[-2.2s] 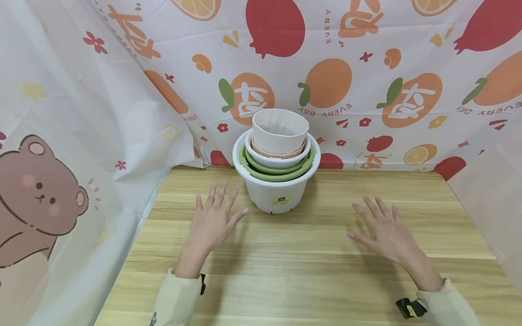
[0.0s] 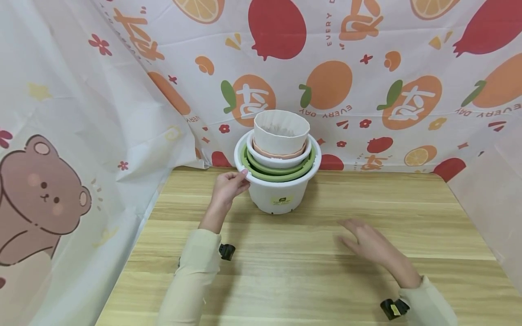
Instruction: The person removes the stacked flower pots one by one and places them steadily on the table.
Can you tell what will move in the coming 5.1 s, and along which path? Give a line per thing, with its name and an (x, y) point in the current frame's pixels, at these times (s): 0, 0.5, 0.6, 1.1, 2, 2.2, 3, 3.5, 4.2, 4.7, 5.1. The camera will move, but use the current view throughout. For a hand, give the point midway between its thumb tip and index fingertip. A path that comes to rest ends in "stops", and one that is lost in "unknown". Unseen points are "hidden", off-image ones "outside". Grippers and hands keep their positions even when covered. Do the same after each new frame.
right hand: (325, 231) (321, 219) (318, 215) (310, 201) (302, 179) (300, 175) (292, 152) (288, 141) (281, 141) stops

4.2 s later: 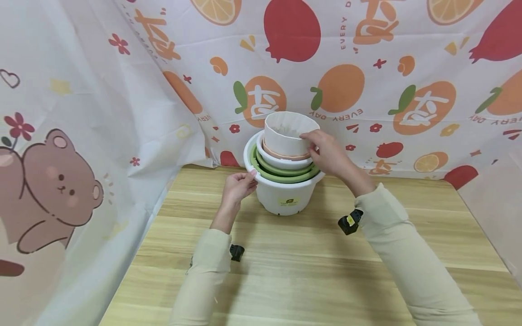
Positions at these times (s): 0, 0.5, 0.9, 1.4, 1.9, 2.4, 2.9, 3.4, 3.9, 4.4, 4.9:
small white faceted flower pot: (291, 134) (291, 135) (291, 136) (293, 132) (296, 128) (299, 122) (311, 118) (334, 119) (354, 125) (365, 134) (359, 155)
right hand: (292, 142) (293, 144) (294, 144) (296, 143) (302, 138) (310, 132) (324, 128) (346, 130) (366, 136) (375, 144) (367, 163)

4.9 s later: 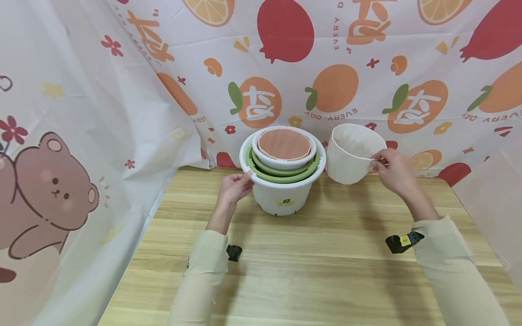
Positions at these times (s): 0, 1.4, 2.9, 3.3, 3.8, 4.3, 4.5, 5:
small white faceted flower pot: (354, 154) (334, 180) (331, 174) (329, 178) stops
right hand: (362, 162) (340, 188) (332, 184) (332, 184) (332, 182) (329, 176) (327, 174) (322, 168)

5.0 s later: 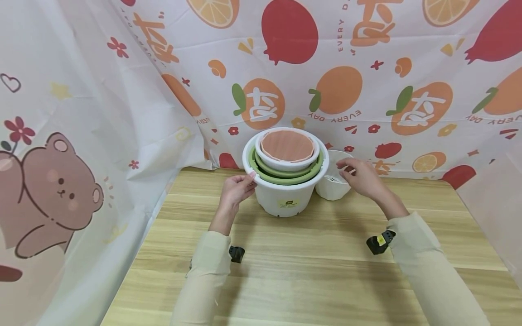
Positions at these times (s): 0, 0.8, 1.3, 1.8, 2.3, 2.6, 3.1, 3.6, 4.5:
right hand: (326, 170) (313, 161) (304, 159) (296, 158) (293, 159) (291, 158) (288, 159) stops

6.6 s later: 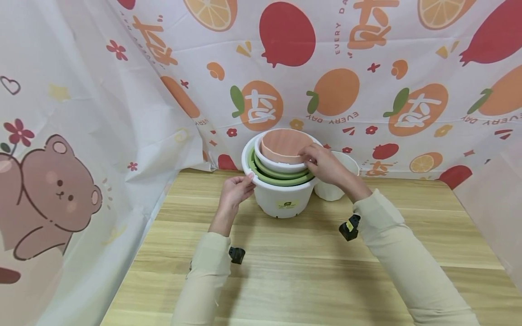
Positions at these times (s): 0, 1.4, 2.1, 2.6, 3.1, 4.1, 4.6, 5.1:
peach faceted flower pot: (287, 147) (287, 145) (288, 141) (291, 137) (295, 132) (306, 126) (317, 130) (328, 139)
right hand: (288, 159) (288, 158) (292, 152) (297, 148) (303, 144) (319, 138) (331, 141) (345, 151)

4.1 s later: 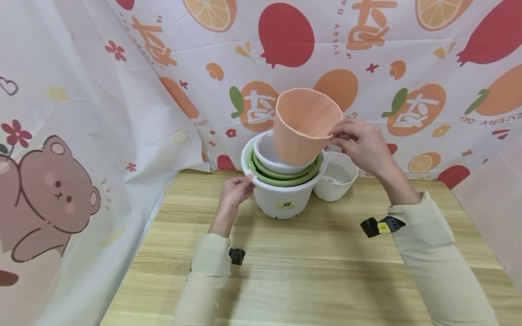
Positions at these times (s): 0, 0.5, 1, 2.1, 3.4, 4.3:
peach faceted flower pot: (305, 126) (317, 130) (327, 139) (351, 157) (351, 201) (340, 214)
right hand: (318, 138) (330, 141) (344, 151) (371, 174) (366, 217) (350, 229)

